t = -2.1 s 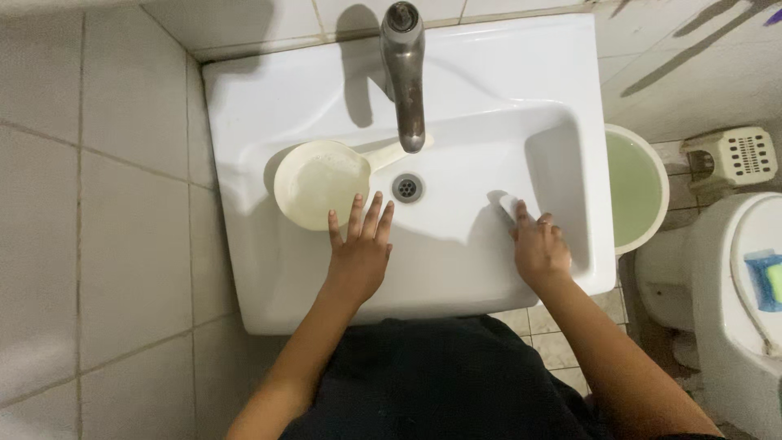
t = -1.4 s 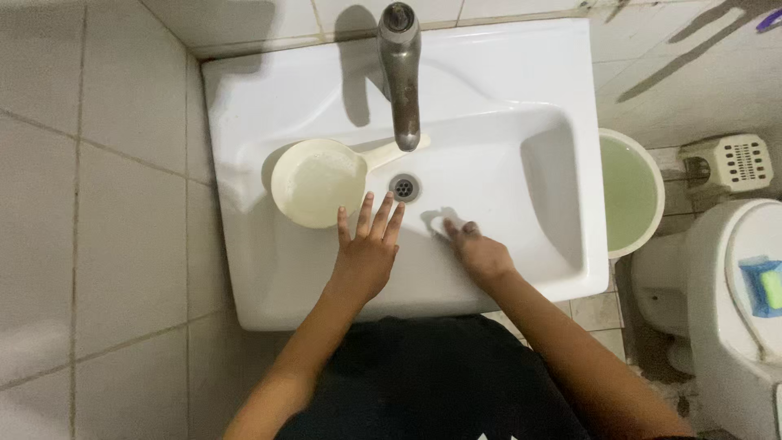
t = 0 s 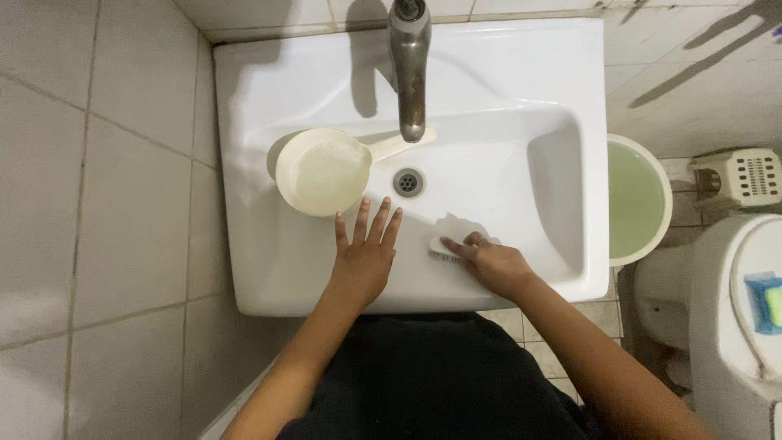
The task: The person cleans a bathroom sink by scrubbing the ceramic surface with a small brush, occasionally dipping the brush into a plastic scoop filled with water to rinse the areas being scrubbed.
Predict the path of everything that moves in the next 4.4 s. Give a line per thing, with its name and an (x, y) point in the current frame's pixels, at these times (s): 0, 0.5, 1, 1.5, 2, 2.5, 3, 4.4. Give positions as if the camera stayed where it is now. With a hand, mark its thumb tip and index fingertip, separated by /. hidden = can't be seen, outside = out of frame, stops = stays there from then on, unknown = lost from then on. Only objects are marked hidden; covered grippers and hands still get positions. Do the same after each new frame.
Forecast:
small white scrub brush: (447, 249) (443, 194) (449, 218) (481, 227) (446, 275) (472, 264) (480, 258) (541, 221)
cream plastic water scoop: (326, 171) (326, 171) (326, 171) (326, 171) (326, 171) (326, 171) (327, 180) (481, 177)
left hand: (392, 253)/(397, 212) (378, 249)/(389, 209) (384, 245)/(390, 206) (388, 259)/(397, 220) (388, 276)/(401, 241) (347, 223)/(291, 189) (319, 217)/(311, 198) (448, 200)/(446, 180)
right hand: (458, 260)/(442, 240) (461, 208)/(444, 187) (466, 223)/(453, 206) (493, 239)/(484, 216) (451, 280)/(443, 262) (476, 272)/(470, 253) (488, 267)/(480, 247) (546, 244)/(554, 211)

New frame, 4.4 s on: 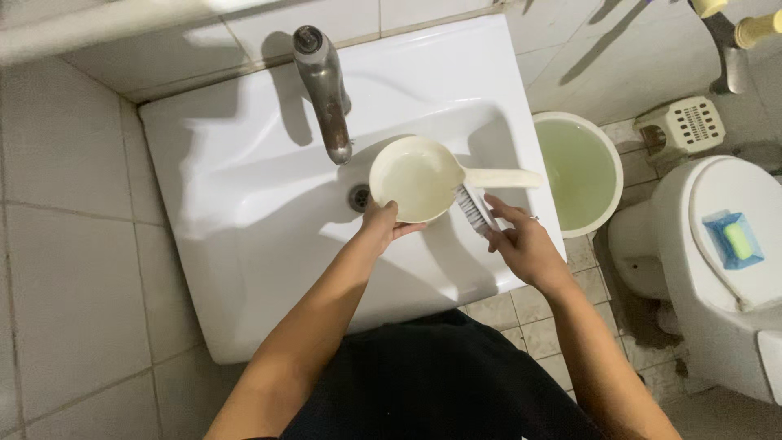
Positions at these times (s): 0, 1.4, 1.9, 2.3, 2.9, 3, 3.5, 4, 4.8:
small white scrub brush: (477, 210) (424, 175) (440, 165) (433, 174) (406, 183) (396, 193) (356, 251) (385, 227) (398, 223)
cream plastic water scoop: (420, 178) (435, 164) stops
left hand: (396, 206)/(392, 187) (379, 217)/(374, 221) (376, 251)/(370, 257) (363, 239)/(363, 241) (302, 216)/(334, 218) (294, 217)/(332, 217) (290, 241)/(286, 243) (298, 251)/(279, 223) (302, 256)/(289, 229)
right hand: (485, 231)/(488, 198) (436, 186)/(430, 170) (453, 173)/(447, 156) (437, 182)/(435, 173) (417, 190)/(425, 184) (405, 203)/(411, 192) (362, 260)/(358, 237) (392, 240)/(389, 217) (408, 239)/(406, 213)

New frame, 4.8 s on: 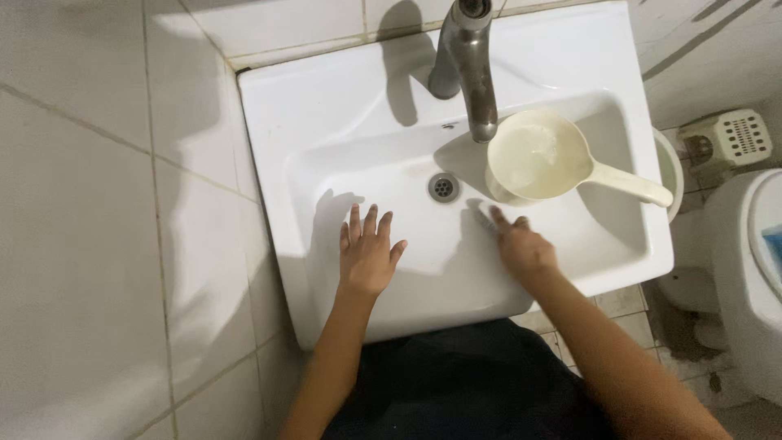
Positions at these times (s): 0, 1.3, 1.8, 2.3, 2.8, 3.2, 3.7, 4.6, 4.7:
small white scrub brush: (490, 216) (452, 203) (468, 186) (455, 182) (449, 193) (471, 186) (429, 177) (433, 174) (412, 177)
left hand: (405, 243)/(387, 215) (404, 235)/(388, 208) (403, 234)/(386, 208) (403, 236)/(388, 207) (400, 236)/(386, 207) (397, 236)/(384, 207) (390, 235)/(378, 206) stops
right hand: (503, 233)/(497, 207) (470, 225)/(461, 194) (477, 211)/(475, 175) (467, 210)/(465, 173) (467, 218)/(455, 185) (473, 212)/(478, 180) (449, 211)/(443, 176) (459, 207)/(443, 173) (437, 204)/(419, 169)

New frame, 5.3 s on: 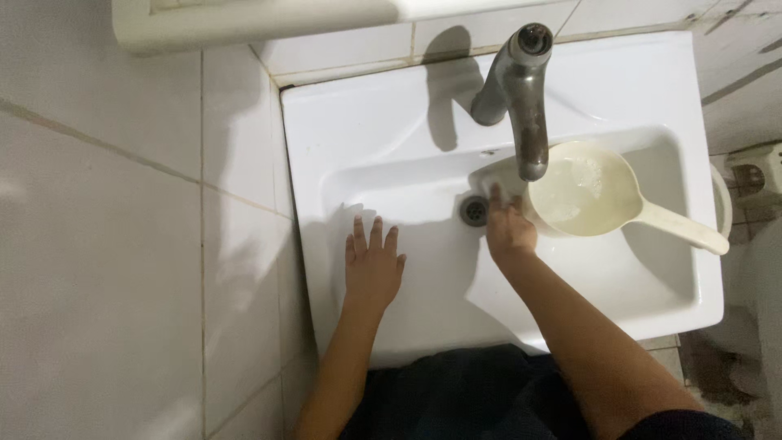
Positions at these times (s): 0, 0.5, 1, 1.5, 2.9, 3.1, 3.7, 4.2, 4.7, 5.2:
small white scrub brush: (492, 189) (453, 192) (421, 212) (451, 190) (439, 230) (449, 233) (560, 192) (554, 197) (536, 230) (478, 281)
left hand: (403, 257)/(392, 227) (401, 255)/(390, 227) (393, 254)/(383, 227) (383, 251)/(375, 226) (374, 251)/(376, 224) (378, 257)/(383, 231) (403, 261)/(407, 230) (393, 283)/(397, 251) (383, 294)/(389, 260) (378, 292)/(380, 260)
right hand: (498, 223)/(496, 183) (468, 223)/(461, 189) (446, 230)/(423, 209) (475, 211)/(451, 184) (446, 240)/(438, 225) (484, 246)/(453, 229) (569, 204)/(570, 175) (559, 204)/(557, 195) (538, 246)/(534, 217) (492, 292)/(474, 274)

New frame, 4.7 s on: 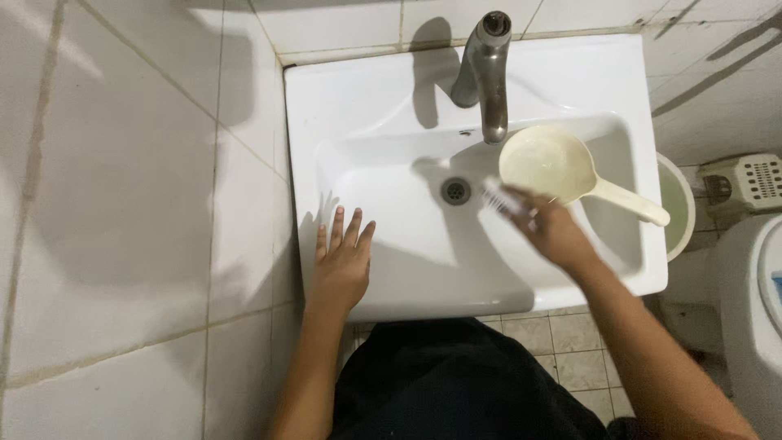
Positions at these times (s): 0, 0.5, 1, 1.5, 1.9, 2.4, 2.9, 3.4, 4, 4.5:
small white scrub brush: (505, 200) (454, 250) (437, 271) (399, 255) (424, 259) (406, 244) (444, 240) (391, 259) (444, 230) (431, 241)
left hand: (363, 252)/(370, 224) (358, 249)/(363, 223) (355, 247)/(360, 224) (352, 248)/(360, 223) (352, 250)/(357, 225) (340, 253)/(346, 224) (337, 248)/(337, 220) stops
right hand: (506, 214)/(504, 190) (465, 259)/(451, 245) (454, 283)/(432, 269) (411, 262)/(394, 250) (442, 267)/(420, 257) (420, 255)/(405, 239) (457, 243)/(445, 234) (413, 260)/(389, 247) (457, 237)/(445, 222) (445, 252)/(420, 238)

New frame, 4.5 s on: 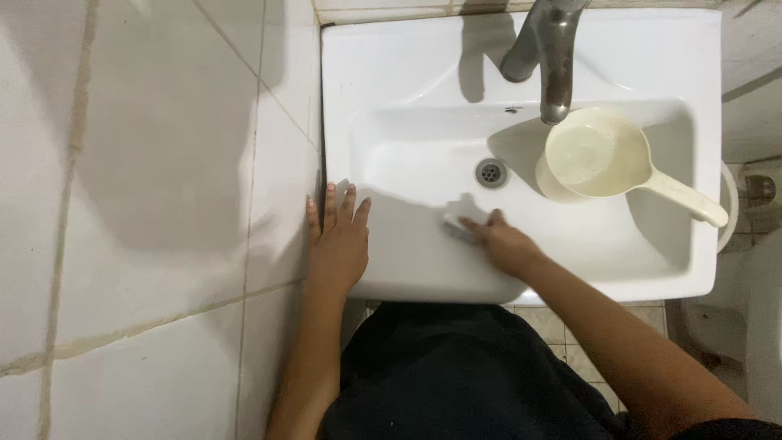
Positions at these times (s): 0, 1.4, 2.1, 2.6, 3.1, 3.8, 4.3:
small white scrub brush: (461, 229) (427, 211) (407, 225) (383, 270) (364, 269) (362, 211) (371, 229)
left hand: (363, 229)/(365, 198) (352, 249)/(354, 213) (350, 308)/(332, 277) (360, 346)/(331, 312) (358, 356)/(332, 317) (347, 354)/(326, 300) (369, 294)/(334, 263)
right hand: (475, 241)/(449, 224) (448, 219)/(425, 200) (429, 229)/(400, 216) (405, 265)/(373, 255) (388, 269)/(357, 258) (402, 206)/(359, 202) (395, 223)/(363, 217)

